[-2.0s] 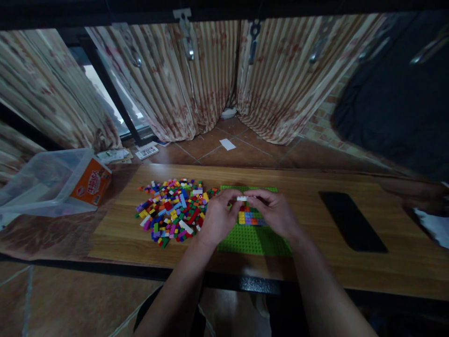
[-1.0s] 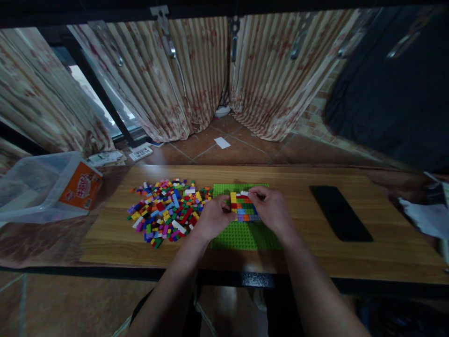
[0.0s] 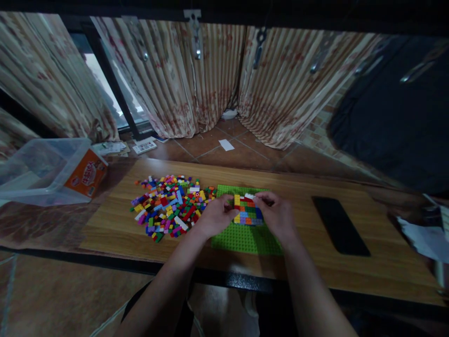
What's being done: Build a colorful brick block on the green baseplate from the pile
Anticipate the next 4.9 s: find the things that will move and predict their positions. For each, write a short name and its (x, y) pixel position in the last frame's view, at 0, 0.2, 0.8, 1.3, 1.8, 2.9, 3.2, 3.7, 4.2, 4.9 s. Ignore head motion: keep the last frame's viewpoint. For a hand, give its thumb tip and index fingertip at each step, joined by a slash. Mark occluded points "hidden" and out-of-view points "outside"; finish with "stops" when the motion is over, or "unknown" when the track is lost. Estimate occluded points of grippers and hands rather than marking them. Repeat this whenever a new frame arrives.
long white brick: (250, 197) (245, 197) (250, 199) (241, 206) stops
long white brick: hidden hidden hidden hidden hidden (201, 232) (201, 232) (198, 230) (221, 215) (241, 208)
left hand: (238, 211)/(237, 200) (234, 208)/(236, 198) (230, 208)/(236, 197) (232, 206)/(237, 198) (235, 206)/(238, 200) (216, 189)/(218, 185) (189, 176)/(188, 175) (182, 177)/(181, 176) (197, 184)/(197, 182) (235, 208)/(239, 207)
right hand: (255, 198)/(253, 199) (250, 198)/(248, 199) (252, 202)/(250, 201) (246, 206)/(242, 207) (244, 206)/(242, 207) (260, 195)/(257, 196) (229, 211)/(226, 212) (199, 234)/(198, 234) (224, 217)/(221, 220) (246, 210)/(242, 209)

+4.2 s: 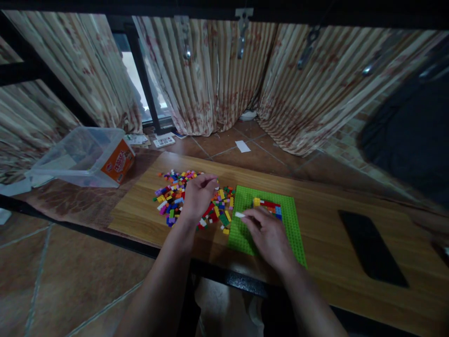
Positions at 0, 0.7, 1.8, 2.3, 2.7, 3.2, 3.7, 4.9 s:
long white brick: (241, 215) (261, 211) stops
green brick: (224, 220) (224, 220) (224, 220) (224, 220) (224, 220) (224, 220) (224, 220) (260, 220)
left hand: (221, 181)/(220, 180) (254, 210)/(259, 210) (256, 209)/(257, 208) (255, 208)/(256, 206) (238, 183)/(238, 184) (217, 173)/(216, 177) (220, 176)/(219, 177) (249, 207)/(252, 206)
right hand: (245, 218)/(241, 220) (267, 214)/(262, 213) (267, 210)/(266, 211) (273, 207)/(270, 209) (278, 202)/(271, 205) (232, 226)/(224, 222) (223, 226)/(220, 212) (259, 227)/(259, 216)

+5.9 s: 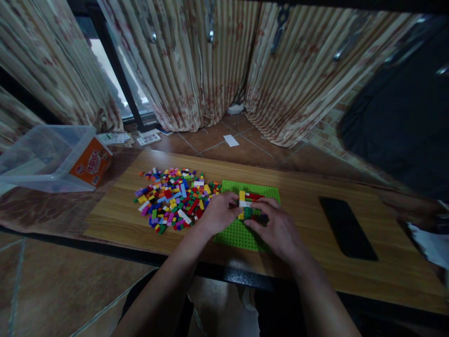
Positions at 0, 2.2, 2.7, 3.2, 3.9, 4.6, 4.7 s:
green brick: (248, 213) (260, 212) (257, 213) (258, 212) (255, 211) stops
left hand: (241, 210)/(243, 203) (251, 210)/(243, 200) unknown
right hand: (247, 220)/(248, 207) (265, 207)/(261, 209) (253, 203)/(261, 212) (257, 202)/(261, 211) (258, 199)/(261, 210) (328, 202)/(346, 203) (331, 205)/(354, 207)

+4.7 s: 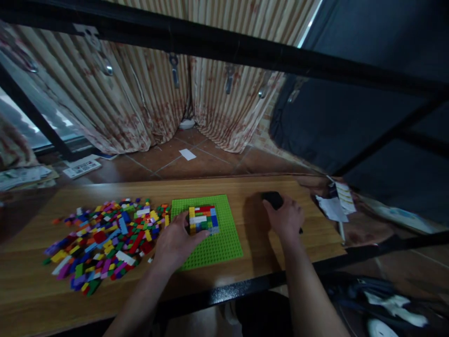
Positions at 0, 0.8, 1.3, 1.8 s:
black smartphone: (281, 212) (270, 210) (246, 207) (246, 207)
right hand: (265, 201)/(280, 197) (257, 212)/(278, 207) (236, 212)/(253, 203) (234, 212)/(252, 203)

